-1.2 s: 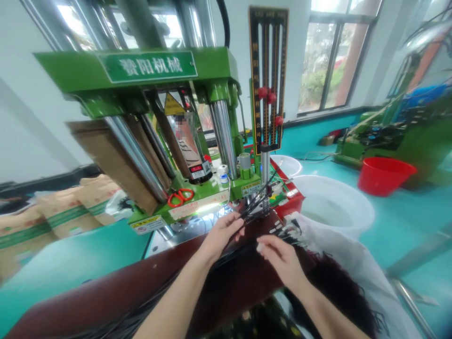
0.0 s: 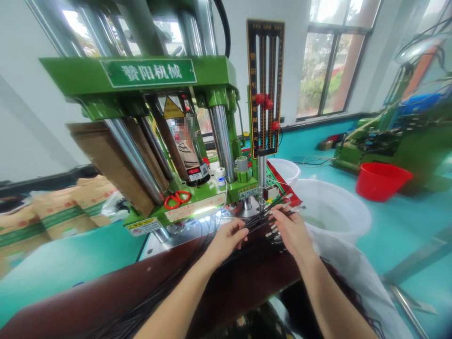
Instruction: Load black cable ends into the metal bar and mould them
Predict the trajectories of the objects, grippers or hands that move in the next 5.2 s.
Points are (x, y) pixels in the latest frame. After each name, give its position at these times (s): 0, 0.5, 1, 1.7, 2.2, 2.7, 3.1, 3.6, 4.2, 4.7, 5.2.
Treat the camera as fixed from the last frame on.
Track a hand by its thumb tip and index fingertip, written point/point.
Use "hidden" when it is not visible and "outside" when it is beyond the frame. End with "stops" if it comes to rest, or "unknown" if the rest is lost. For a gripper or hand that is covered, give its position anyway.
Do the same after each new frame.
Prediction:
bunch of black cables with metal plugs: (254, 224) (258, 226) (264, 232) (269, 231) (272, 229) (291, 219) (269, 221) (248, 229) (247, 229) (270, 216) (280, 214)
left hand: (249, 229)/(245, 235) (251, 230)/(247, 237) (257, 233)/(257, 239) (261, 232)/(265, 231) (264, 223)/(264, 227) (292, 206)/(291, 214) (261, 221)/(260, 223) (234, 247)/(233, 247) (246, 266)/(247, 271) (275, 227)/(271, 226) (281, 220)/(280, 226)
right hand: (273, 210)/(273, 209) (284, 207)/(286, 208) (287, 206)/(280, 206) (287, 216)/(284, 217) (286, 213)/(282, 215) (284, 216)/(285, 216) (277, 205)/(274, 206) (271, 201)/(270, 204) (268, 199)/(267, 204) (280, 207)/(271, 204) (289, 207)/(277, 208)

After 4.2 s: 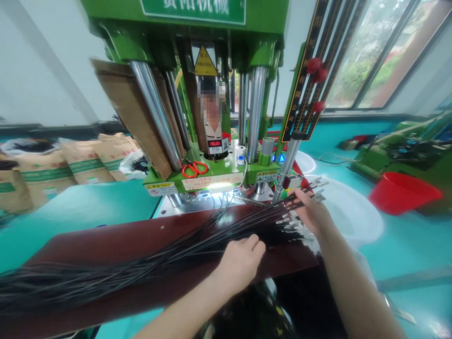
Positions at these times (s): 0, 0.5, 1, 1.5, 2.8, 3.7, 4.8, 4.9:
bunch of black cables with metal plugs: (265, 214) (295, 207) (306, 206) (312, 240) (236, 260) (249, 264) stops
slotted metal bar: (256, 202) (256, 202) (256, 202) (256, 202) (241, 200) (257, 225) (255, 226) (253, 227)
left hand: (258, 248)/(258, 251) (300, 218)/(294, 216) (306, 213)/(302, 219) (318, 248)/(315, 262) (242, 240)/(246, 250) (263, 244)/(255, 251) (258, 241)/(251, 246) (261, 243)/(252, 250)
right hand: (295, 188)/(292, 193) (310, 199)/(299, 194) (319, 202)/(303, 199) (323, 223)/(305, 219) (250, 213)/(243, 209) (268, 235)/(261, 233) (267, 238)/(263, 230) (265, 240)/(261, 231)

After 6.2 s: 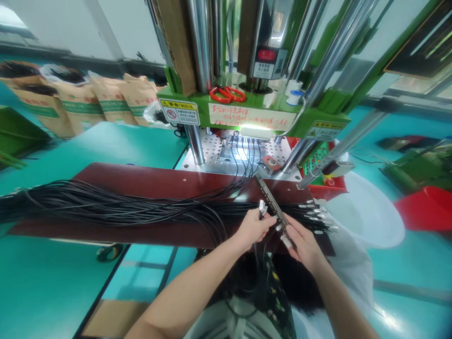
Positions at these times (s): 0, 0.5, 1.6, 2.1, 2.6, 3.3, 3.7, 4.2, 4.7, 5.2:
bunch of black cables with metal plugs: (262, 237) (256, 236) (257, 238) (254, 236) (257, 234) (256, 237) (256, 234) (253, 237) (257, 238) (257, 214)
slotted metal bar: (273, 205) (274, 204) (265, 208) (268, 208) (267, 207) (265, 209) (266, 208) (262, 211) (264, 210) (253, 194)
left hand: (280, 216)/(267, 221) (258, 200)/(259, 210) (264, 212)/(259, 218) (255, 204)/(252, 214) (263, 207)/(256, 221) (257, 205)/(255, 217) (252, 203)/(247, 219) (251, 205)/(245, 220) (255, 218)/(252, 217) (232, 178)/(232, 179)
right hand: (286, 224)/(280, 213) (286, 223)/(281, 212) (279, 227)/(273, 216) (284, 225)/(276, 215) (284, 227)/(276, 217) (282, 229)/(274, 217) (284, 227)/(276, 217) (281, 231)/(272, 219) (289, 226)/(279, 217) (276, 198)/(272, 196)

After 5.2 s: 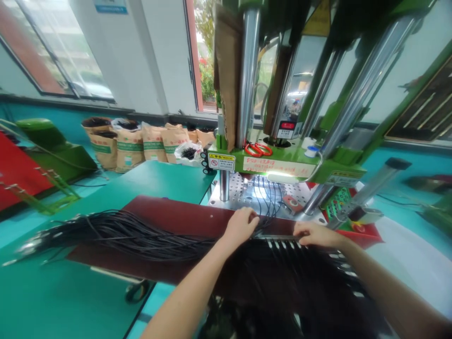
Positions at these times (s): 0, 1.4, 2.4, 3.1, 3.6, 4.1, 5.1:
slotted metal bar: (265, 183) (265, 183) hidden hidden (264, 198) (266, 212) (269, 213)
bunch of black cables with moulded ends: (266, 213) (265, 215) (273, 208) (280, 217) (272, 240) (270, 280) (173, 179)
left hand: (258, 219)/(257, 219) (263, 226)/(260, 217) (275, 200)/(279, 203) (280, 199)/(293, 209) (280, 234)/(281, 244) (281, 281)/(279, 297) (169, 168)/(170, 173)
right hand: (302, 243)/(298, 241) (292, 211)/(286, 198) unknown

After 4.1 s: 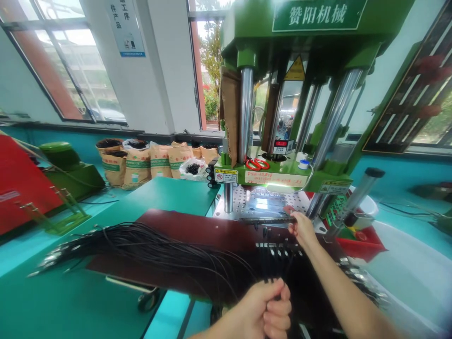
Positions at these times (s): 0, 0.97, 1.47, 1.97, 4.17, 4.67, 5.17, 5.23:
bunch of black cables with metal plugs: (282, 266) (282, 266) (292, 268) hidden (276, 220) stops
slotted metal bar: (278, 246) (278, 246) (287, 243) hidden (266, 195) (265, 194) hidden hidden
bunch of black cables with moulded ends: (272, 281) (184, 192) (195, 203) (202, 203) stops
left hand: (282, 279)/(281, 295) (181, 182)/(183, 187) (198, 196)/(196, 198) (259, 253)/(261, 254) unknown
right hand: (291, 213)/(291, 214) (297, 229)/(297, 225) (313, 245)/(298, 240) unknown

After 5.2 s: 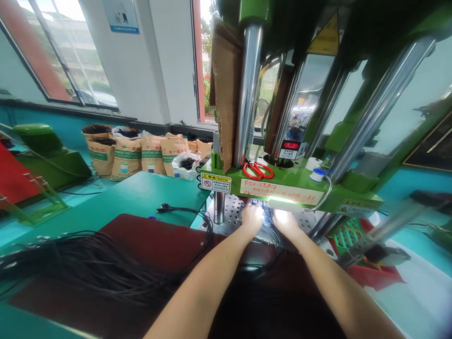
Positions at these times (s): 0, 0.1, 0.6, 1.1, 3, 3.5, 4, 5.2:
bunch of black cables with metal plugs: (272, 235) (272, 236) (271, 236) (272, 236) (260, 227) (272, 229) stops
left hand: (258, 211)/(260, 210) (258, 211)/(260, 210) (267, 212)/(268, 214) (268, 207)/(267, 203) unknown
right hand: (277, 213)/(273, 208) (277, 213)/(273, 208) (270, 210)/(268, 211) (271, 207)/(269, 207) (257, 199)/(258, 194) unknown

